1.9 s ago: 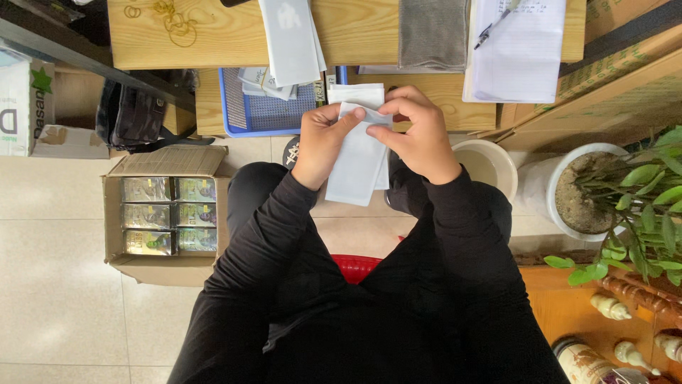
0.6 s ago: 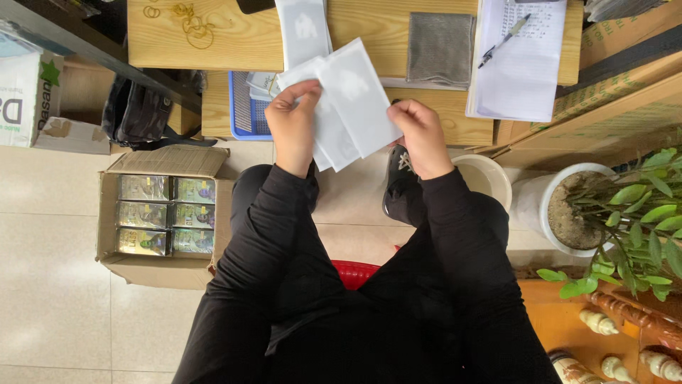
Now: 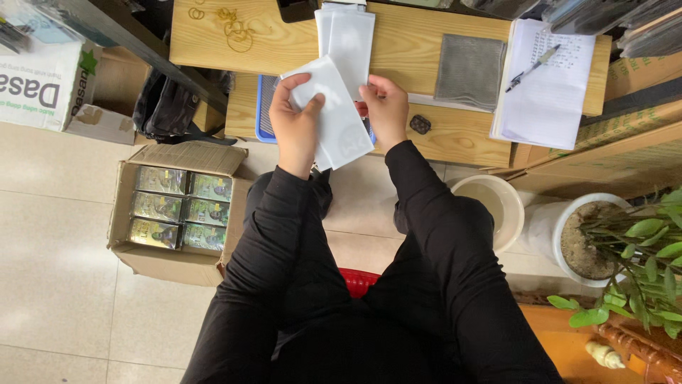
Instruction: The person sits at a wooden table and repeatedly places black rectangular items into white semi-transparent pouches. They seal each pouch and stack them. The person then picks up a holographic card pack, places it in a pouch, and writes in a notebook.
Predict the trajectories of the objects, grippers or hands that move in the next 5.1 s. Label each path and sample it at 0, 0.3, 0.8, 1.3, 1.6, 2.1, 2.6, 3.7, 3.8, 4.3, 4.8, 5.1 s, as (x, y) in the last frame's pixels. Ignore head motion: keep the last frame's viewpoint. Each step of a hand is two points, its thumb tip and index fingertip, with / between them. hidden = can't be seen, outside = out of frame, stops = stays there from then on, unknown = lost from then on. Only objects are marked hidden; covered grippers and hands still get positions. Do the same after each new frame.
white semi-transparent pouch: (329, 112) (352, 111) (383, 117) (382, 123) (383, 127) (404, 169) (411, 180) (409, 186) (404, 185) (395, 186) (370, 179) (380, 180)
white semi-transparent pouch: (315, 124) (325, 113) (350, 115) hidden hidden hidden hidden hidden hidden hidden hidden hidden
black screen protector with gorilla print: hidden hidden hidden (388, 74) (389, 77) (432, 137) (450, 136) (433, 151) (426, 144) (408, 127) (377, 108) (391, 115)
left hand: (321, 103)/(309, 80) (346, 96)/(321, 79) (352, 93)/(368, 89) (389, 109)/(383, 119) (389, 113)/(383, 123) (424, 165)/(408, 174) (426, 174)/(421, 179) (408, 145)/(400, 167) (403, 141)/(383, 161) (376, 121)/(374, 146) (346, 104)/(346, 115) (355, 111)/(357, 138)
right hand: (363, 89)/(369, 82) (356, 134)/(362, 133) (397, 150)/(392, 155) (386, 156)/(382, 152) (389, 161)/(385, 156) (436, 137)/(436, 139) (501, 116)/(459, 87) (503, 115)/(455, 84) (493, 140)/(468, 86) (403, 181)/(388, 130) (372, 205)/(353, 172) (400, 185)/(377, 149)

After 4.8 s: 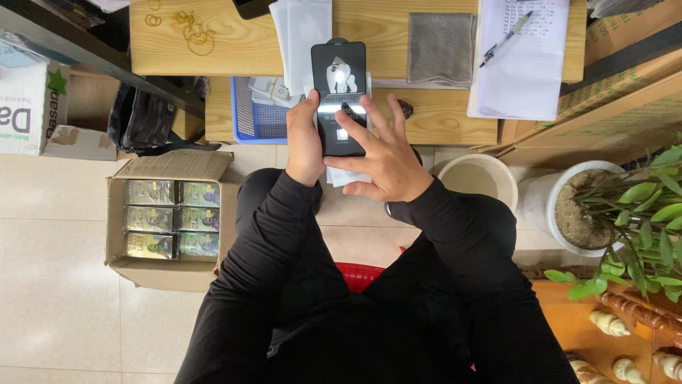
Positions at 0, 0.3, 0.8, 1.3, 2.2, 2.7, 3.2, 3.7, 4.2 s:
white semi-transparent pouch: (346, 172) (355, 172) (377, 164) (373, 145) (374, 153) (378, 160) stops
black screen protector with gorilla print: (341, 98) (355, 105) (402, 123) (477, 135) (434, 139) (430, 139) (441, 117) (436, 112) (428, 114)
left hand: (311, 97)/(314, 109) (321, 104)/(326, 131) (383, 139)/(378, 155) (358, 114)/(338, 140) (385, 131)/(371, 146) (385, 130)/(387, 126) (388, 139)/(382, 143) (387, 142)/(383, 144) (390, 144)/(385, 148)
right hand: (343, 199)/(322, 167) (368, 176)/(342, 141) (393, 114)/(416, 79) (521, 111)/(469, 78) (452, 103)/(427, 86) (444, 94)/(419, 88) (501, 75)/(473, 72) (495, 71)/(476, 81) (468, 73)/(472, 80)

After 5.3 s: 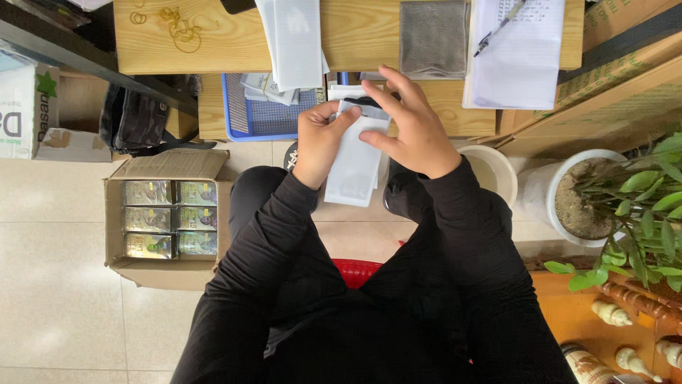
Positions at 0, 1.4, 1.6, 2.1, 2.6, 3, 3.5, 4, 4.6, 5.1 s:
white semi-transparent pouch: (356, 153) (341, 126) (353, 94) (297, 35) (299, 49) stops
white semi-transparent pouch: (360, 134) (319, 75) (272, 91) (287, 100) (326, 103) (332, 115) (361, 153) (378, 176) (383, 179) (360, 187)
black screen protector with gorilla print: hidden hidden hidden hidden hidden (327, 57) (388, 106) (420, 116) (444, 114) (371, 139)
left hand: (359, 113)/(360, 120) (333, 99)/(329, 89) (263, 97)/(257, 67) (279, 94)/(270, 77) (319, 85)/(315, 80) (330, 87)/(357, 98) (360, 120)/(395, 137) (383, 139)/(419, 160) (380, 136)/(422, 165) (351, 115)/(394, 127)
right hand: (365, 140)/(365, 89) (356, 122)/(360, 124) (370, 83)/(383, 101) (310, 48)/(339, 11) (339, 141)/(339, 153) (343, 154)/(341, 154) (412, 106)/(403, 102) (454, 82)/(443, 82) (526, 72)/(470, 55) (399, 133)/(392, 73)

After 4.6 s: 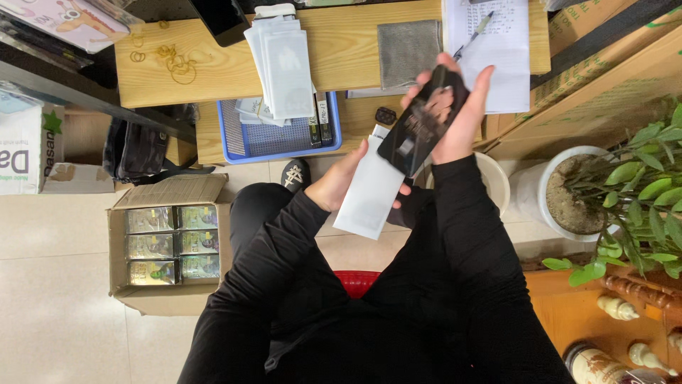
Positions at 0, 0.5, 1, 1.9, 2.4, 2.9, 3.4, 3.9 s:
white semi-transparent pouch: (372, 185) (350, 194) (321, 183) (341, 185) (339, 148) (338, 152) (352, 143) (348, 158)
black screen protector with gorilla print: (423, 121) (357, 148) (317, 119) (359, 154) (397, 131) (408, 154) (381, 138) (383, 132)
left hand: (365, 145)/(407, 169) (336, 127)/(378, 136) (286, 104)/(335, 103) (347, 135)/(381, 141) (320, 121)/(351, 114) (324, 120)/(354, 115) (351, 140)/(359, 126) (358, 138)/(337, 151)
right hand: (492, 77)/(440, 65) (380, 139)/(370, 86) (319, 218)/(294, 178) (385, 135)/(385, 84) (432, 101)/(412, 71) (447, 128)/(399, 85) (403, 115)/(400, 76) (416, 95)/(400, 77)

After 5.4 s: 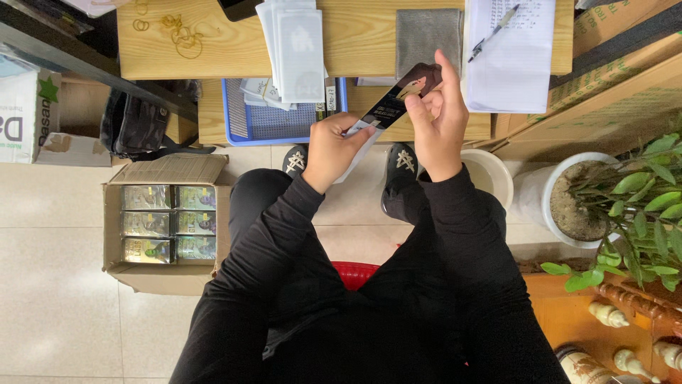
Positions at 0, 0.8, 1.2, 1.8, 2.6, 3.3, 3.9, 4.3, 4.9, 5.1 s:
white semi-transparent pouch: (355, 151) (368, 187) (374, 193) (363, 163) (358, 149) (367, 103) (356, 98) (324, 66) (316, 54) (325, 61)
black screen protector with gorilla print: (392, 103) (419, 118) (417, 123) hidden hidden hidden hidden hidden hidden hidden
stack of white pouches: (293, 50) (293, 50) (293, 50) (293, 50) (293, 50) (293, 50) (293, 50) (287, 48) (316, 51) (323, 56)
left hand: (372, 131)/(343, 145) (396, 166)/(395, 170) (396, 170)/(392, 174) (375, 127)/(374, 132) (371, 138)/(366, 117) (359, 115)/(327, 92) (329, 98)/(319, 87) (282, 52)/(254, 46) (312, 68)/(279, 38) (332, 66)/(295, 36)
right hand: (412, 99)/(440, 59) (490, 61)/(437, 63) (480, 62)/(425, 73) (378, 117)/(353, 113) (366, 133)/(368, 114) (370, 114)/(400, 107) (387, 106)/(389, 100) (346, 87)/(358, 81) (322, 68)/(320, 66) (337, 87)/(333, 73)

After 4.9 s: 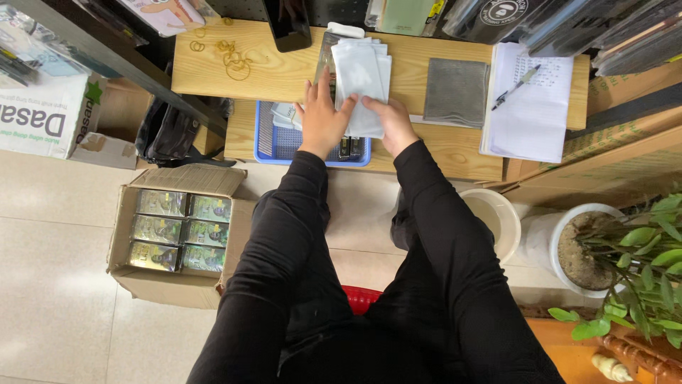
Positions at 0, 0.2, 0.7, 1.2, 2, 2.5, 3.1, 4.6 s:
stack of white pouches: (360, 87) (368, 93) (408, 73) (397, 92) (404, 148) (398, 151) (408, 143) (404, 141)
left hand: (355, 101)/(327, 72) (375, 102)/(343, 72) (413, 89)/(394, 64) (404, 99)/(397, 74) (403, 166)/(395, 134) (402, 161)/(391, 130) (372, 151)/(374, 133) (383, 138)/(383, 126)
right hand: (363, 103)/(360, 100) (376, 121)/(372, 108) (406, 91)/(418, 73) (409, 110)/(415, 84) (415, 152)/(418, 156) (414, 156)/(414, 154) (439, 144)/(436, 140) (430, 147)/(432, 140)

